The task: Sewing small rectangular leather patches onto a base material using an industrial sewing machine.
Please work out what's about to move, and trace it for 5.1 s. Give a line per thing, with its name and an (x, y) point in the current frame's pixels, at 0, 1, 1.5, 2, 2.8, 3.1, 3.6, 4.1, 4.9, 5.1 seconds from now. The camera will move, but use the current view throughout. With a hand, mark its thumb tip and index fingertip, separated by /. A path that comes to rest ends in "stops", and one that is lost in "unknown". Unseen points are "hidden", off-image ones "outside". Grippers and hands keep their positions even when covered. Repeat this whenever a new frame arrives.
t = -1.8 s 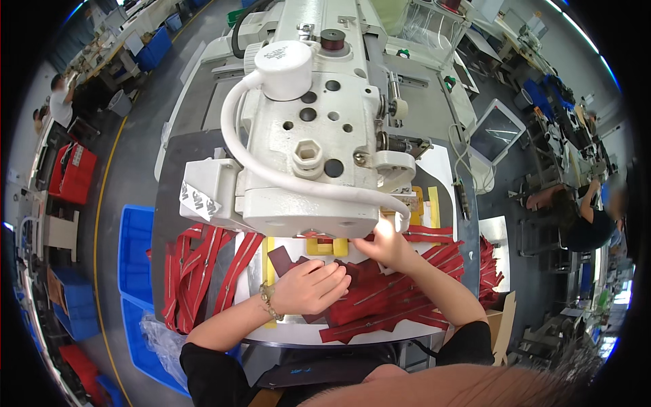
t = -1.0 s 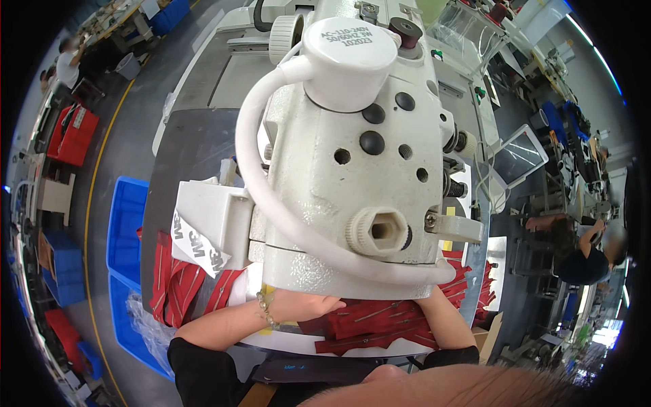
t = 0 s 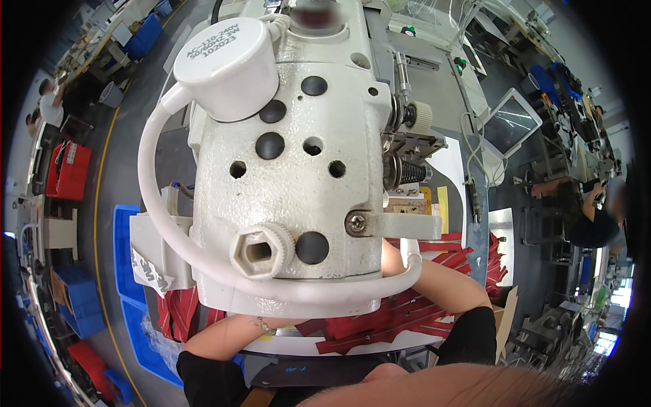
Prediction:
left hand: (328, 303)/(329, 274) (338, 298)/(340, 275) (340, 303)/(336, 280) (342, 302)/(339, 275) (340, 307)/(342, 280) (336, 309)/(339, 282) (335, 301)/(339, 271) (318, 295)/(323, 273) (298, 268)/(305, 242) (304, 265)/(310, 241)
right hand: (324, 244)/(322, 235) (374, 258)/(363, 247) (372, 263)/(362, 249) (369, 266)/(359, 251) (372, 261)/(355, 247) (369, 260)/(360, 244) (367, 261)/(355, 250) (346, 271)/(339, 257) (348, 264)/(341, 253) (352, 264)/(343, 254)

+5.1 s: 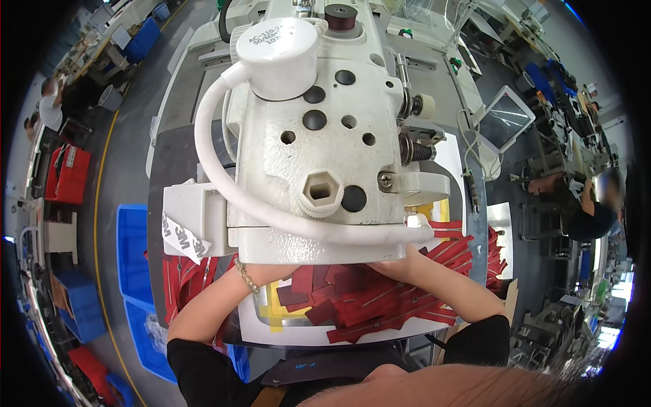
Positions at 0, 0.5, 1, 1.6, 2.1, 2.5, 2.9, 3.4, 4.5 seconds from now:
red zipper with leather end patch: (435, 230) (415, 231) (407, 229) (398, 229) (398, 228) (398, 229) (400, 229) (413, 231) (450, 226)
left hand: (314, 256)/(320, 232) (319, 254)/(334, 236) (302, 249)/(303, 233) (313, 253)/(319, 233) (310, 251)/(317, 230) (310, 255)/(315, 238) (315, 256)/(319, 238) (318, 253)/(320, 236) (309, 251)/(317, 234)
right hand: (361, 253)/(353, 243) (353, 254)/(347, 243) (346, 252)/(333, 233) (342, 256)/(335, 234) (343, 256)/(337, 235) (350, 258)/(345, 244) (357, 251)/(349, 237) (362, 240)/(352, 229) (364, 256)/(359, 243)

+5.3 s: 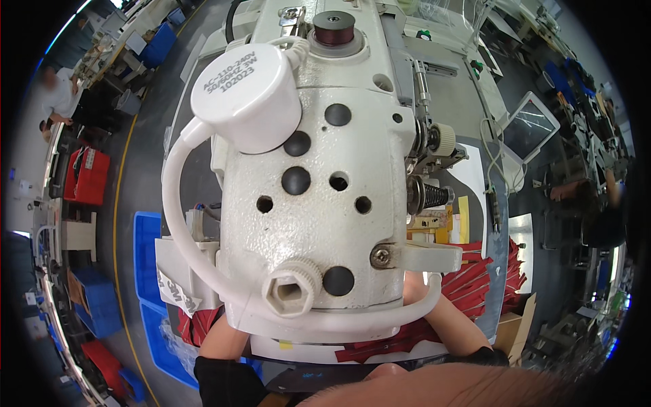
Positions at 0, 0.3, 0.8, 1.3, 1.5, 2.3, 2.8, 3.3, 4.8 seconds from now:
red zipper with leather end patch: (468, 250) (461, 251) (468, 250) (455, 252) (430, 250) (418, 248) (417, 250) (412, 249) (408, 247)
left hand: (306, 291)/(314, 273) (327, 276)/(334, 255) unknown
right hand: (370, 289)/(368, 267) (377, 282)/(365, 269) (376, 279)/(375, 274) (372, 279)/(365, 268) (371, 278)/(364, 266) (357, 272)/(350, 252) (354, 271)/(350, 252) stops

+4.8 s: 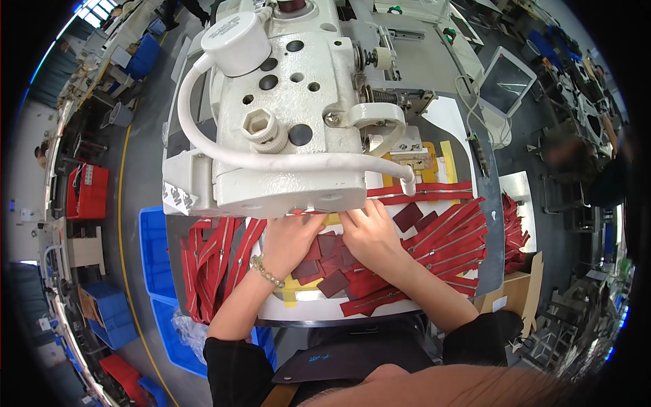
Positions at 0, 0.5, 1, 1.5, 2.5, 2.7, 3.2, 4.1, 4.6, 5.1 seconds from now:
red zipper with leather end patch: (399, 194) (399, 193) (394, 185) (405, 174) (410, 193) (408, 194) (424, 191) (407, 192) (418, 192) (440, 201)
left hand: (321, 227)/(327, 209) (318, 225)/(326, 204) (310, 219)/(304, 203) (307, 191)/(307, 166) (324, 230)/(307, 216) (320, 225)/(306, 209) (281, 203)/(282, 191) (286, 207)/(282, 211) (293, 212)/(291, 210) (307, 228)/(312, 220)
right hand: (348, 225)/(344, 204) (352, 226)/(346, 204) (350, 222)/(345, 210) (350, 214)/(349, 202) (360, 230)/(355, 220) (362, 228)/(356, 216) (359, 173)/(371, 147) (365, 202)/(373, 201) (345, 201)/(345, 187) (386, 213)/(396, 213)

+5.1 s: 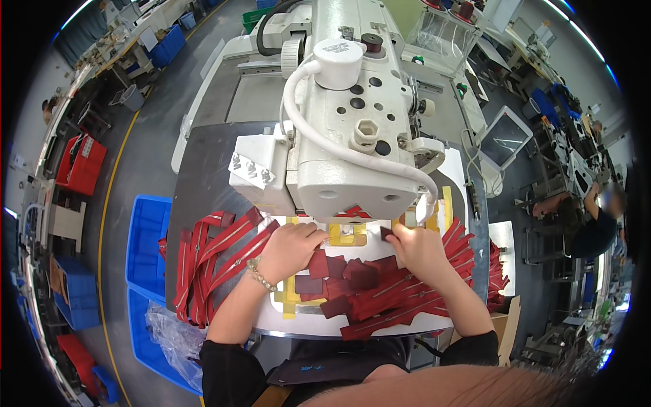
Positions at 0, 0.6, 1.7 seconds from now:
red zipper with leather end patch: (437, 236) (409, 281) (275, 282)
left hand: (316, 243)/(322, 237) (284, 237)/(285, 234) (271, 228)/(257, 220)
right hand: (389, 241)/(398, 242) (385, 294)/(388, 292) (284, 334)/(282, 299)

